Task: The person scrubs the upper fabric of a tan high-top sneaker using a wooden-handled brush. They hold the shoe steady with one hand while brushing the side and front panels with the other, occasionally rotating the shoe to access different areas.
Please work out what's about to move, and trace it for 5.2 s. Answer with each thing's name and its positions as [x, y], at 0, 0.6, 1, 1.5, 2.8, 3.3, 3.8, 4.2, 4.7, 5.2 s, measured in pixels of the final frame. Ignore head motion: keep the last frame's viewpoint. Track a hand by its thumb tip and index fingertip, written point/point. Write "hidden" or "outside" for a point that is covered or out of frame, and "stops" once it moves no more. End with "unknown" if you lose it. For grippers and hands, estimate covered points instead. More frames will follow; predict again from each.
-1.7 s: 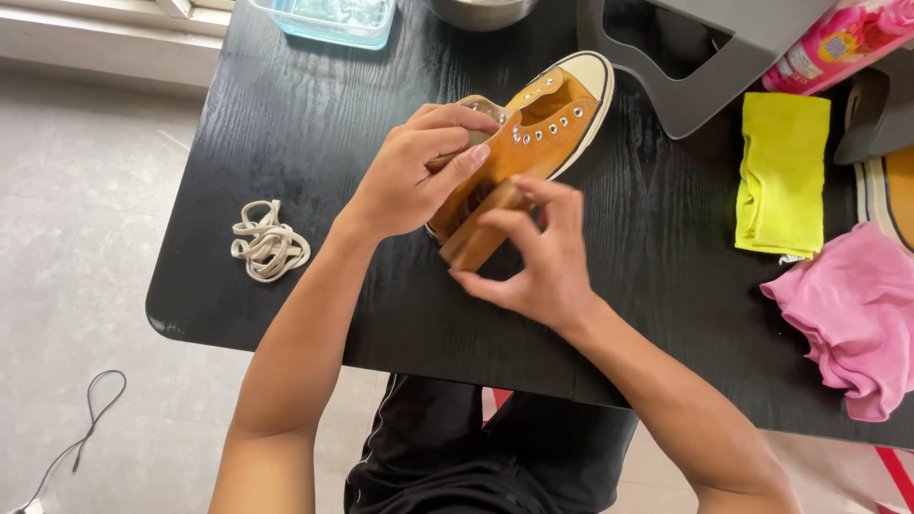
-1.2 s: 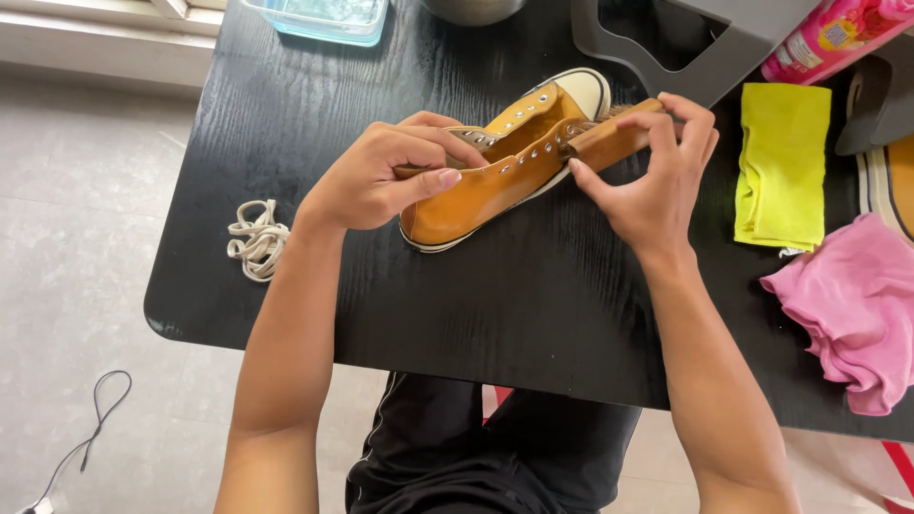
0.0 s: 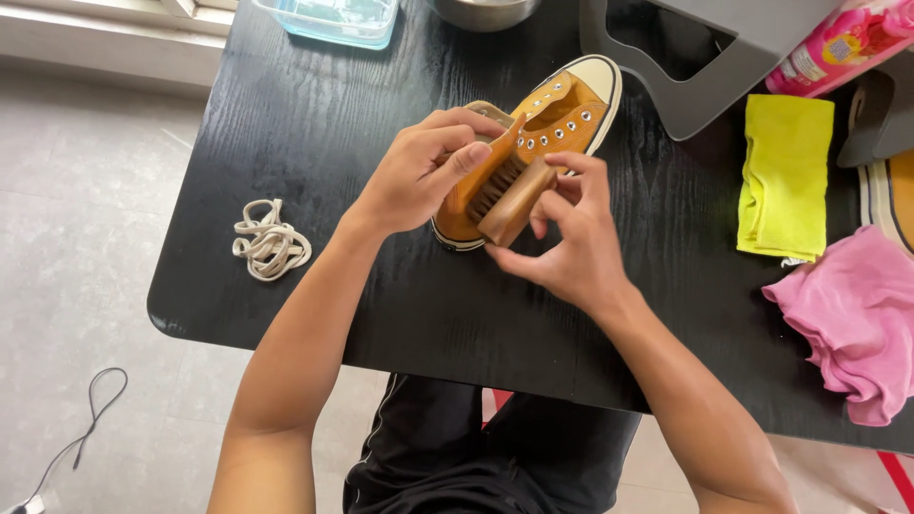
tan high-top sneaker: [523, 151] [519, 152] [521, 153] [516, 155] [506, 158] [501, 160] [499, 161] [502, 158] stops
wooden shoe brush: [514, 198] [522, 176] [519, 179] [535, 173] [567, 163] [537, 187] [535, 184] [543, 177] [541, 173] [520, 193]
left hand: [487, 139]/[464, 177] [488, 140]/[468, 177] [492, 147]/[465, 179] [500, 149]/[480, 184] [502, 155]/[477, 187] [466, 139]/[468, 182] [464, 134]/[461, 180] [480, 144]/[460, 182] [479, 158]/[457, 182] [484, 140]/[464, 178]
right hand: [493, 246]/[546, 232] [491, 221]/[538, 203] [489, 223]/[535, 207] [497, 218]/[556, 204] [525, 206]/[595, 192] [490, 240]/[570, 218] [498, 234]/[572, 213] [506, 220]/[573, 202] [505, 218]/[568, 197] [489, 239]/[550, 214]

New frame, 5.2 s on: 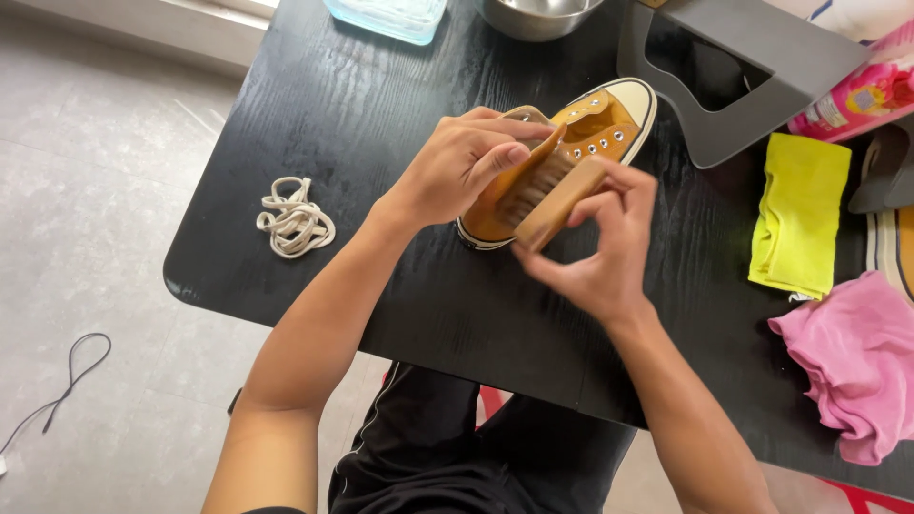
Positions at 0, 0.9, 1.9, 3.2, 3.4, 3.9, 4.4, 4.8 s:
wooden shoe brush: [554, 200] [582, 188] [548, 208] [534, 224] [508, 235] [541, 220] [617, 175] [542, 208]
left hand: [533, 143]/[503, 179] [518, 139]/[550, 144] [523, 185]/[493, 196] [542, 175]/[465, 173] [541, 173]/[468, 174] [539, 175]/[465, 169] [540, 182]/[464, 173] [542, 178]/[471, 174]
right hand: [518, 241]/[582, 224] [542, 222]/[599, 213] [510, 246]/[577, 231] [509, 252]/[552, 242] [489, 267]/[519, 259] [514, 259]/[554, 235] [575, 205]/[634, 198] [508, 248]/[559, 227]

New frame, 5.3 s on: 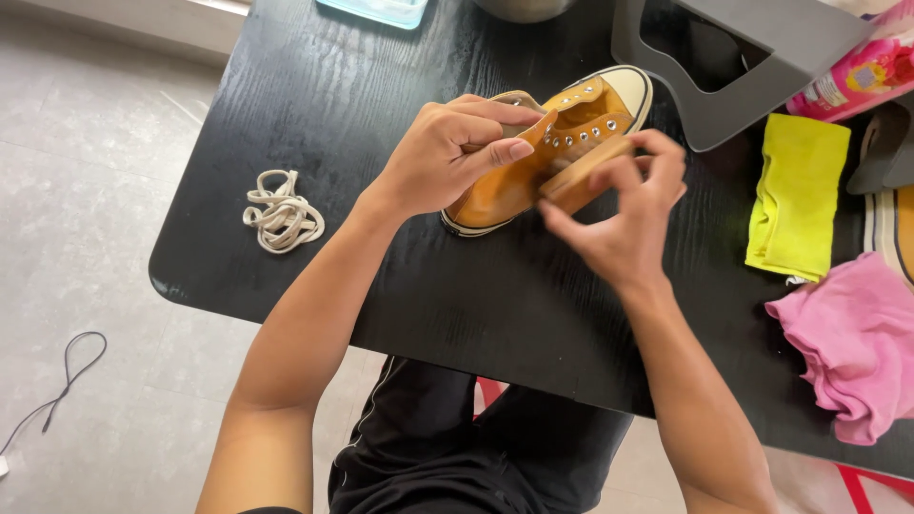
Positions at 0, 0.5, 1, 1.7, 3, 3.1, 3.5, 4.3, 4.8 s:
wooden shoe brush: [586, 173] [585, 174] [539, 187] [548, 188] [617, 152] [621, 152] [639, 150] [602, 167] [604, 171]
left hand: [527, 143]/[489, 171] [530, 149]/[469, 171] [533, 147]/[468, 178] [522, 134]/[521, 162] [532, 141]/[494, 164] [539, 141]/[507, 165] [550, 135]/[525, 153] [551, 141]/[533, 158] [552, 139]/[535, 154]
right hand: [545, 209]/[596, 192] [550, 211]/[599, 194] [506, 233]/[556, 206] [521, 225]/[562, 205] [580, 184]/[634, 176] [583, 182]/[637, 176] [597, 180]/[654, 175] [568, 204]/[615, 191] [566, 205]/[617, 194]

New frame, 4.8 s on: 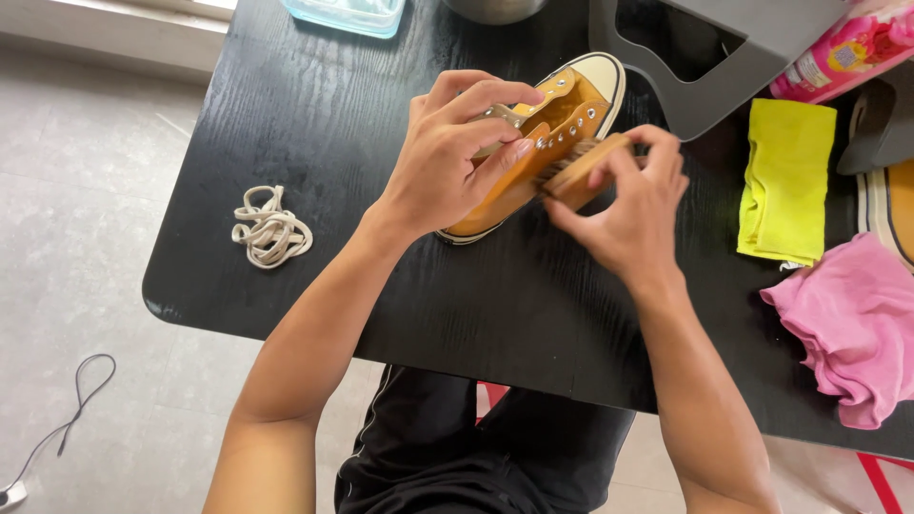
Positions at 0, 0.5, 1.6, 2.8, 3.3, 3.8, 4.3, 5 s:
wooden shoe brush: [586, 168] [577, 162] [571, 172] [595, 150] [589, 137] [571, 157] [556, 172] [504, 212]
left hand: [527, 140]/[512, 156] [529, 143]/[512, 161] [527, 144]/[509, 165] [501, 127]/[500, 132] [464, 115]/[469, 119] [469, 131]/[470, 136] [472, 137]/[471, 138] [474, 142]/[477, 131]
right hand: [550, 204]/[601, 191] [542, 196]/[587, 187] [540, 217]/[587, 196] [569, 188]/[618, 156] [551, 179]/[604, 167] [541, 209]/[589, 168] [522, 222]/[570, 178] [489, 266]/[529, 214]

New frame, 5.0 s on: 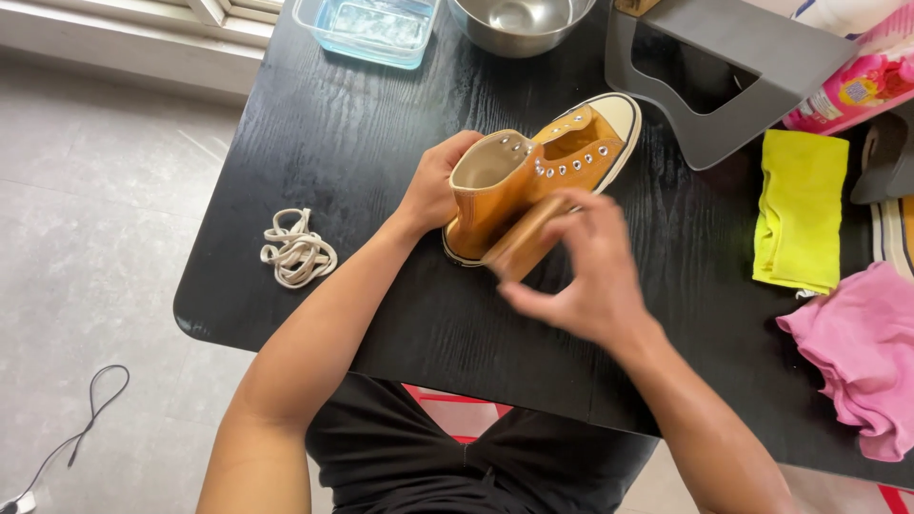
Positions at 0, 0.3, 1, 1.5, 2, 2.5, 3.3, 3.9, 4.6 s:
wooden shoe brush: [524, 238] [526, 233] [520, 236] [521, 236] [532, 231] [547, 217] [556, 212] [592, 202] [528, 235]
right hand: [508, 290]/[548, 241] [508, 276]/[553, 235] [502, 283]/[545, 247] [492, 280]/[543, 246] [503, 274]/[551, 241] [510, 254]/[566, 227] [526, 252]/[567, 205] [557, 240]/[588, 187] [507, 282]/[529, 211]

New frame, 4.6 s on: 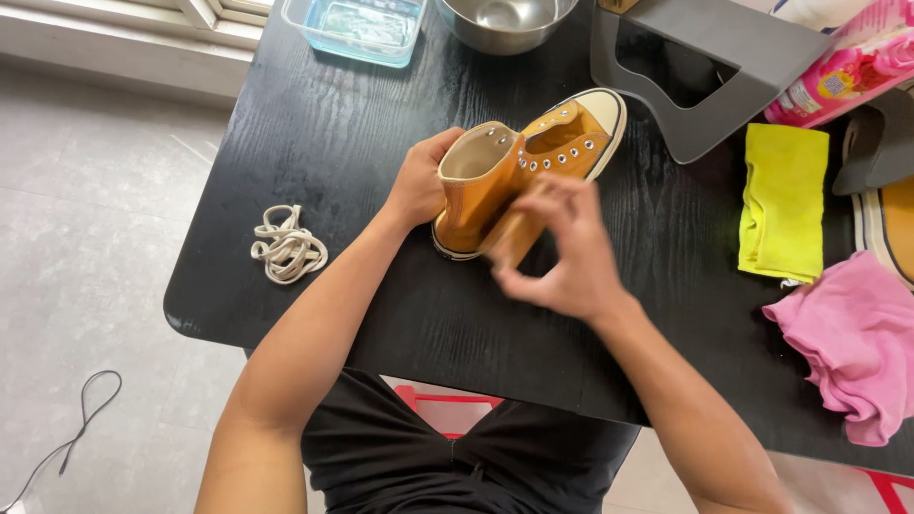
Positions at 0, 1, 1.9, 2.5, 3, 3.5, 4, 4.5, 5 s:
wooden shoe brush: [517, 226] [612, 151] [601, 185] [617, 175] [595, 194] [586, 195] [576, 212] [570, 211] [553, 230]
right hand: [497, 273]/[516, 202] [572, 177]/[617, 137] [596, 211]/[605, 163] [600, 202]/[629, 151] [579, 224]/[600, 173] [569, 226]/[593, 174] [569, 247]/[583, 194] [562, 243]/[582, 199] [545, 264]/[555, 215]

